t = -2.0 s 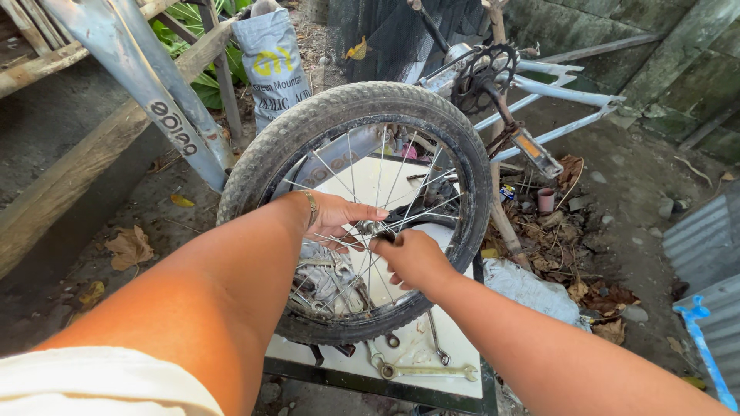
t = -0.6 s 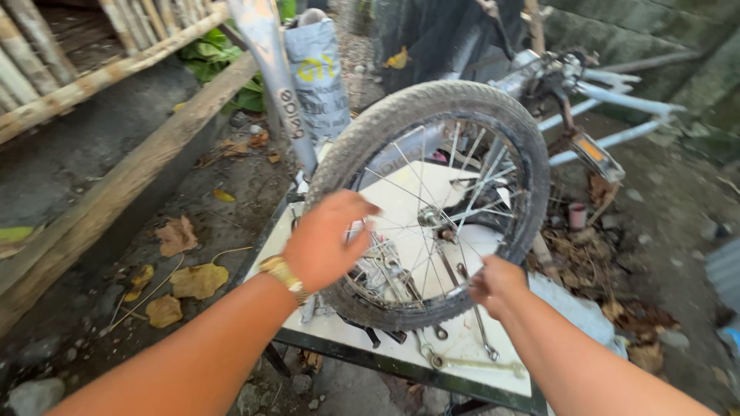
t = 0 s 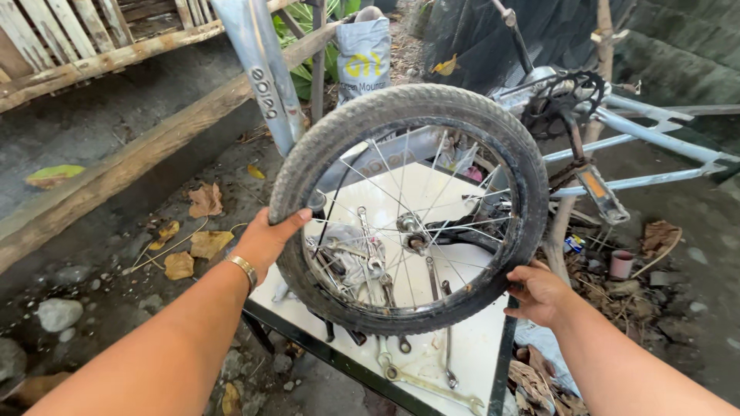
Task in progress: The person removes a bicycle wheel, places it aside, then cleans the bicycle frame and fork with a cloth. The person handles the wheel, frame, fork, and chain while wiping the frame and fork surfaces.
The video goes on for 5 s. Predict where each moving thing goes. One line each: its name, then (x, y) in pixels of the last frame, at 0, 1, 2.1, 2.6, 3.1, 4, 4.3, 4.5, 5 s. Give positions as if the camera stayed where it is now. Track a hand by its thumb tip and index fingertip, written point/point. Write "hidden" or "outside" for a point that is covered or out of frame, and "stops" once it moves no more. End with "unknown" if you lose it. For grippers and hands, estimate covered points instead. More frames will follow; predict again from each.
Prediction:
front bicycle wheel with plain hub: (410, 217) (303, 192) outside outside outside hidden hidden hidden hidden
left hand: (307, 212)/(295, 213) (91, 254)/(118, 244) outside unknown
right hand: (510, 276)/(514, 262) (444, 232)/(450, 204) (77, 301)/(83, 300) outside outside outside outside outside outside

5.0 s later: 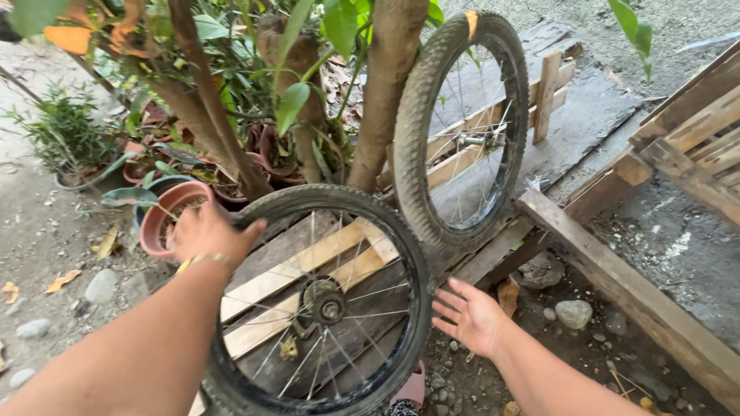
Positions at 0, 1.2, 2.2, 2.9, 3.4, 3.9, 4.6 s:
rear bicycle wheel with sprocket: (321, 303) (291, 334) (475, 198) (527, 88) (544, 84) (553, 77) (579, 53)
left hand: (261, 229)/(209, 214) (227, 304)/(211, 262) (435, 145)/(399, 123) (476, 54)/(441, 46) (513, 65)/(453, 35) (525, 81)/(454, 33) (479, 170)/(465, 173)
right hand: (453, 280)/(450, 283) (433, 327)/(433, 322) (482, 304)/(460, 308) (496, 218)/(480, 228) (510, 215)/(499, 226) (509, 213)/(488, 226) (519, 238)/(499, 255)

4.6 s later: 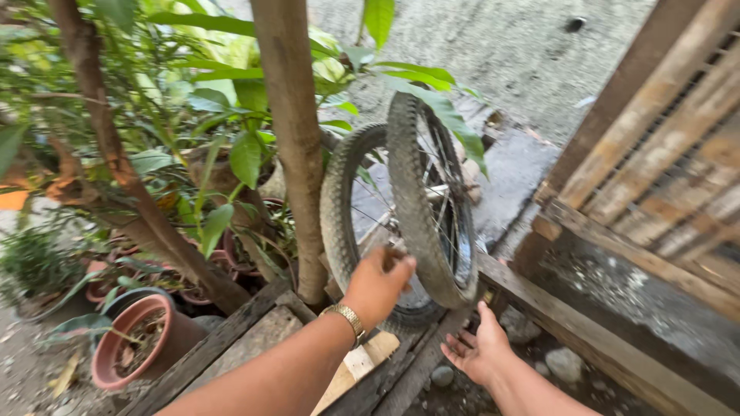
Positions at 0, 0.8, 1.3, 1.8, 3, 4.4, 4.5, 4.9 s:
left hand: (413, 262)/(406, 262) outside outside unknown
right hand: (481, 304)/(469, 322) outside outside unknown

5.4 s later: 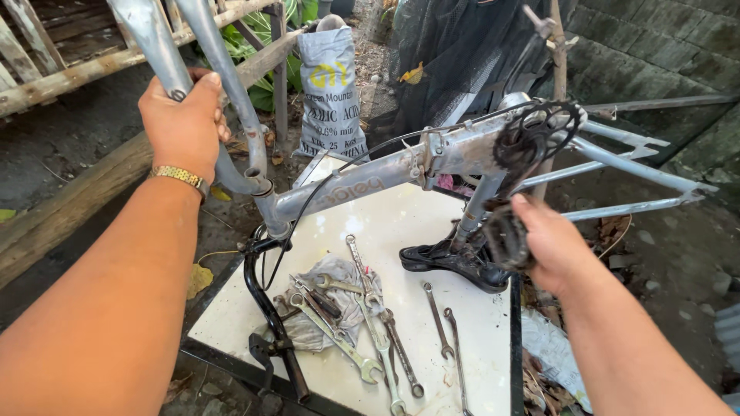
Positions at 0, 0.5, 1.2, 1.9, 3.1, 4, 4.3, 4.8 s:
silver bicycle frame with fork: (428, 158) (438, 167) (438, 165) (461, 169) stops
rusty bicycle chain: (509, 214) (501, 217) (602, 185) (671, 208) (449, 258) (512, 273) (566, 167) (538, 129)
bicycle crank with chainring and pedal: (518, 179) (518, 179) (560, 164) (560, 211) stops
left hand: (216, 74)/(209, 79) (210, 78)/(204, 86) (188, 69)/(180, 78) (213, 107)/(147, 67) (430, 244)/(419, 253) (596, 270)/(595, 246) (562, 164)/(557, 160) (513, 137)/(503, 130)
right hand: (520, 196)/(498, 206) (498, 237)/(484, 230) (671, 164)/(673, 160) outside (548, 288)/(540, 288) (566, 271)/(547, 257) (593, 177)/(592, 174) (577, 120)/(572, 107)

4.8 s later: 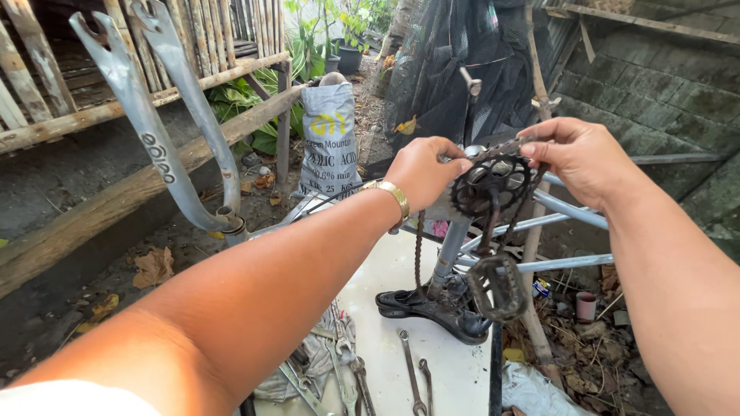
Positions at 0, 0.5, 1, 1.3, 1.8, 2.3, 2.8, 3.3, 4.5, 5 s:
rusty bicycle chain: (491, 156) (490, 155) (500, 155) (493, 152) (491, 146) (492, 142) (427, 170) stops
bicycle crank with chainring and pedal: (491, 225) (491, 225) (491, 225) (491, 225) (491, 225) (491, 225) (475, 191) (476, 185) (466, 202) (460, 206)
left hand: (467, 164)/(461, 158) (465, 163)/(460, 153) (478, 169)/(468, 160) (462, 185)/(452, 175) (464, 168)/(454, 159) (467, 159)/(455, 147) (467, 217)/(459, 212) (481, 208)/(466, 211) (466, 232)/(458, 224) (460, 238)/(456, 232)
right hand: (529, 147)/(524, 136) (523, 166)/(520, 157) (532, 170)/(528, 161) (534, 161)/(528, 153) (524, 170)/(522, 165) (535, 193)/(554, 175) (498, 249)/(479, 253) (490, 260)/(461, 260) (479, 262)/(460, 269) (473, 263)/(473, 265)

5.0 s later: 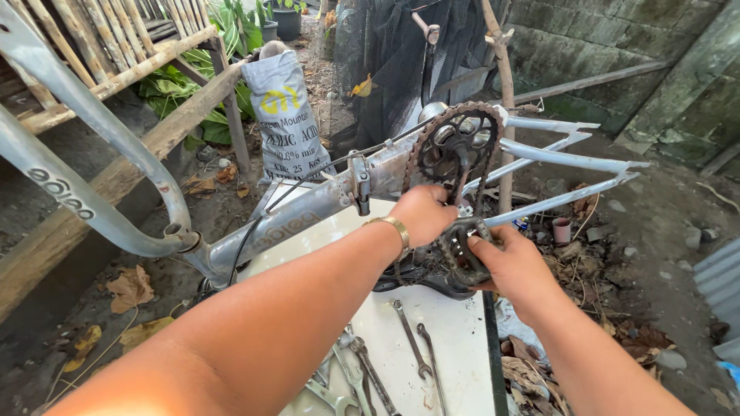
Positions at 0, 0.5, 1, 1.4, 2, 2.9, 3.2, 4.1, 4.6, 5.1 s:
silver bicycle frame with fork: (358, 181) (358, 181) (358, 181) (358, 181) (374, 189) (372, 179) (372, 178) (389, 171) (369, 182) (376, 181)
bicycle crank with chainring and pedal: (460, 185) (449, 181) (442, 190) (459, 172) (542, 165) (505, 178) (486, 189) (494, 183) (468, 177) (468, 177)
left hand: (456, 213)/(450, 206) (445, 207)/(442, 200) (415, 179)/(423, 199) (330, 146)/(341, 144) (332, 175)/(327, 175) (328, 195)/(316, 172) (329, 195)/(315, 172) (279, 218)/(266, 201) (360, 164)/(351, 172) (366, 155)/(364, 174)
right hand: (473, 238)/(472, 239) (449, 247)/(467, 233) (449, 224)/(447, 218) (542, 145)/(503, 154) (640, 187)/(608, 178) (554, 227)/(551, 212) (513, 240)/(501, 239) (521, 216)/(513, 215) (466, 198)/(453, 195) (408, 186)/(400, 171)

